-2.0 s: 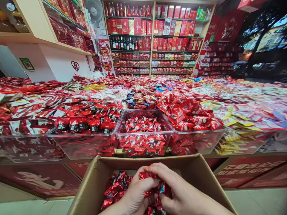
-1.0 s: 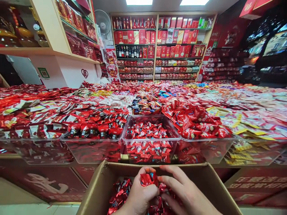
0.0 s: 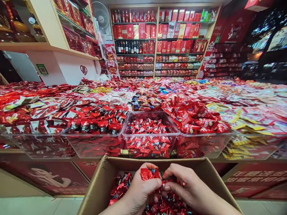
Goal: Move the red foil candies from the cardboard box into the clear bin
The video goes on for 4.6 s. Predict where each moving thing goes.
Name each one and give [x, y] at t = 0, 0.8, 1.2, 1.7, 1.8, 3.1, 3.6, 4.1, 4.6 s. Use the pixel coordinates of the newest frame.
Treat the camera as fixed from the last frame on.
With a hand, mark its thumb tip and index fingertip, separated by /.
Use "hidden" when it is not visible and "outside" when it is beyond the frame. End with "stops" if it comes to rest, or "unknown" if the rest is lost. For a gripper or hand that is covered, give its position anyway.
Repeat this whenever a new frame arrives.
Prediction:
handful of red foil candies: [150, 176] [148, 171] [147, 171] [146, 171] [147, 171] [150, 179] [152, 183] [146, 175] [146, 174]
red foil candy: [164, 184] [164, 173] [162, 175] [164, 177] [163, 177] hidden hidden hidden hidden
red and blue foil candy: hidden hidden hidden hidden hidden hidden [162, 178] [162, 171] [164, 171]
left hand: [162, 182]/[156, 170] [158, 170]/[152, 163] [158, 174]/[152, 164] [156, 174]/[155, 168] [157, 173]/[155, 170] [156, 179]/[156, 166] [166, 184]/[158, 162] [158, 172]/[158, 175] [159, 174]/[157, 172]
right hand: [167, 184]/[167, 186] [168, 168]/[167, 164] [168, 170]/[167, 169] [170, 181]/[163, 173] [171, 181]/[165, 175] [133, 122]/[134, 124] [164, 179]/[161, 177] [167, 174]/[167, 170] [169, 174]/[167, 170]

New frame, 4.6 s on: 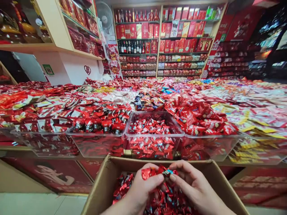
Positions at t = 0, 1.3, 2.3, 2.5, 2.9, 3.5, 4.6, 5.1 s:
handful of red foil candies: [150, 174] [161, 185] [154, 178] [156, 187] [151, 173] [150, 175] [152, 183] [151, 180]
red and blue foil candy: hidden hidden [169, 172] [169, 170] [167, 168] [162, 167] hidden hidden
left hand: [164, 175]/[161, 173] [160, 167]/[174, 187] [163, 169]/[166, 180] [161, 168]/[168, 178] [161, 165]/[167, 170] [160, 166]/[167, 175] [163, 176]/[169, 188] [160, 172]/[168, 181]
right hand: [174, 176]/[172, 172] [163, 193]/[161, 180] [168, 182]/[165, 169] [173, 180]/[165, 160] [170, 174]/[168, 167] [173, 175]/[169, 166] [155, 119]/[156, 116] [152, 118]/[155, 119]

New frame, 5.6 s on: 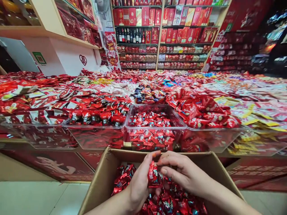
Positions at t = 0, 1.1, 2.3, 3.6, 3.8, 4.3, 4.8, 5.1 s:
handful of red foil candies: [153, 175] [147, 162] hidden [159, 169] [157, 168] [152, 165] [149, 159] [149, 159]
left hand: [152, 155]/[161, 153] [161, 162]/[157, 162] [164, 165]/[163, 173] [164, 163]/[166, 167] [163, 161]/[163, 164] [163, 160]/[162, 161] [160, 160]/[157, 150] [158, 157]/[157, 153]
right hand: [163, 168]/[160, 171] [167, 163]/[166, 164] [145, 117]/[146, 115] [162, 175]/[158, 160] [163, 169]/[160, 160] [169, 159]/[167, 153] [170, 169]/[167, 158] [169, 170]/[166, 165]

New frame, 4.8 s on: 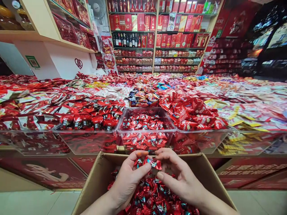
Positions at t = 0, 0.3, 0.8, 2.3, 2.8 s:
red and blue foil candy: hidden hidden [141, 176] [148, 181] [153, 162]
left hand: [150, 164]/[148, 154] [149, 161]/[148, 157] [144, 162]/[148, 157] [160, 190]/[154, 155] [154, 166]/[156, 162]
right hand: [160, 173]/[157, 162] [159, 174]/[156, 169] [164, 168]/[158, 163] [157, 187]/[143, 183] [160, 163]/[161, 165]

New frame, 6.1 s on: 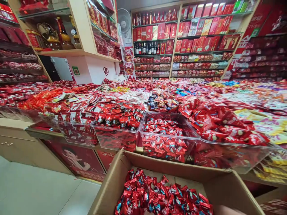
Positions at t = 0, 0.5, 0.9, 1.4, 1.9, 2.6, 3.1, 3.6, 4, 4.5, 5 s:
red foil candy: hidden hidden hidden hidden hidden [180, 173] [172, 157] [174, 162] [172, 159] [173, 162] hidden

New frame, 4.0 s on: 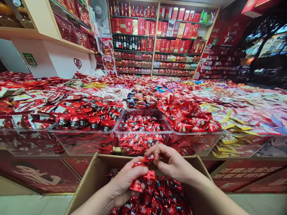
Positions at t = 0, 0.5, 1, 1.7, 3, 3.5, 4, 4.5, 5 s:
handful of red foil candies: [141, 178] [141, 178] [143, 182] [142, 181] [141, 176] [141, 181] [138, 180] [140, 181] [142, 186]
red and blue foil candy: hidden hidden hidden hidden [158, 167] [157, 163] [153, 169] [152, 169] hidden
left hand: [147, 169]/[147, 161] [147, 169]/[148, 164] [150, 178]/[149, 171] [151, 184]/[149, 174] [151, 167]/[149, 164] [150, 165]/[150, 166] [149, 165]/[145, 168] [146, 163]/[144, 168] [148, 166]/[145, 174]
right hand: [158, 163]/[157, 162] [151, 164]/[147, 160] [152, 130]/[148, 132] unknown

